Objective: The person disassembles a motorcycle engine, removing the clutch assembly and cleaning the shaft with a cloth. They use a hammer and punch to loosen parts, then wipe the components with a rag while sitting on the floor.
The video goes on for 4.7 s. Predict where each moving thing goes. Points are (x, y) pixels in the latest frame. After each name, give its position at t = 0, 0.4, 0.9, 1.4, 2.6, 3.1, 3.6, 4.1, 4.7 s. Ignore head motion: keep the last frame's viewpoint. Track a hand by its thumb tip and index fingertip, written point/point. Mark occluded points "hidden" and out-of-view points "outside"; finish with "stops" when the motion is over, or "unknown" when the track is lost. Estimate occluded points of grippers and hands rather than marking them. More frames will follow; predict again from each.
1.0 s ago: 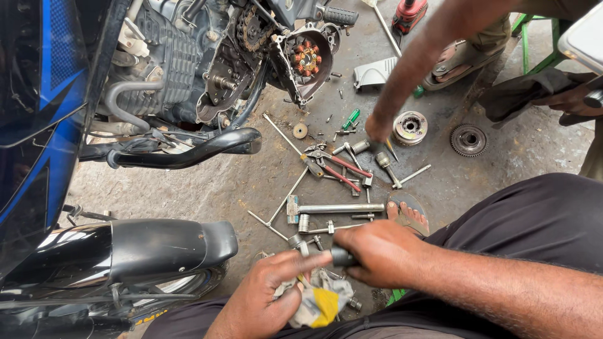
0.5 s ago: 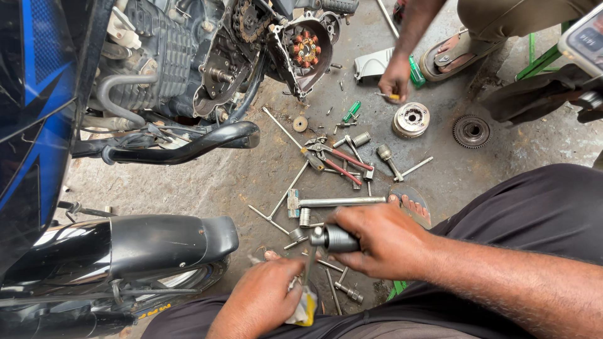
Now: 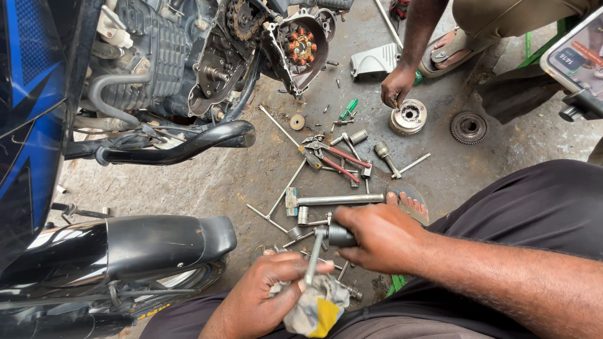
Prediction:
black flywheel puller with steel T-handle: (336, 235) (333, 253) (338, 228) (332, 264) (342, 241) (368, 210) (339, 241) (343, 238) (343, 238)
grey and yellow rag: (316, 306) (294, 288) (315, 323) (300, 289) (301, 277) (302, 298) (301, 302) (319, 310) (301, 290)
left hand: (300, 289)/(332, 265) (289, 275)/(303, 231) (303, 308)/(330, 296) (289, 271)/(303, 227) (295, 271)/(295, 235) (298, 286)/(301, 239) (301, 288)/(307, 246) (304, 295)/(337, 258) (295, 274)/(302, 229)
right hand: (343, 254)/(338, 228) (342, 272)/(335, 248) (339, 251)/(336, 219) (344, 281)/(339, 259) (341, 263)/(339, 233) (387, 217)/(378, 206) (341, 268)/(333, 234) (354, 256)/(340, 228) (342, 262)/(330, 229)

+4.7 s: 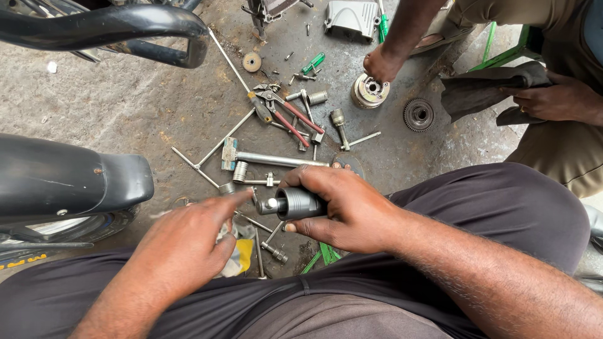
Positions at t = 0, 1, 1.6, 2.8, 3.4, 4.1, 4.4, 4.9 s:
black flywheel puller with steel T-handle: (294, 203) (292, 208) (289, 221) (292, 202) (288, 209) (291, 196) (290, 207) (288, 204)
grey and yellow rag: (234, 254) (239, 240) (211, 217) (223, 264) (228, 252) (221, 280) (226, 258) (222, 242)
left hand: (229, 236)/(245, 185) (218, 225)/(242, 175) (203, 211)/(226, 176) (226, 242)/(242, 206) (231, 223)/(259, 190) (228, 262)/(248, 253) (229, 236)/(255, 205) (225, 223)/(237, 186)
right hand: (291, 230)/(284, 191) (296, 230)/(284, 194) (301, 241)/(280, 204) (292, 227)/(285, 188) (291, 232)/(281, 193) (288, 220)/(284, 182) (294, 227)/(284, 194) (287, 230)/(281, 187)

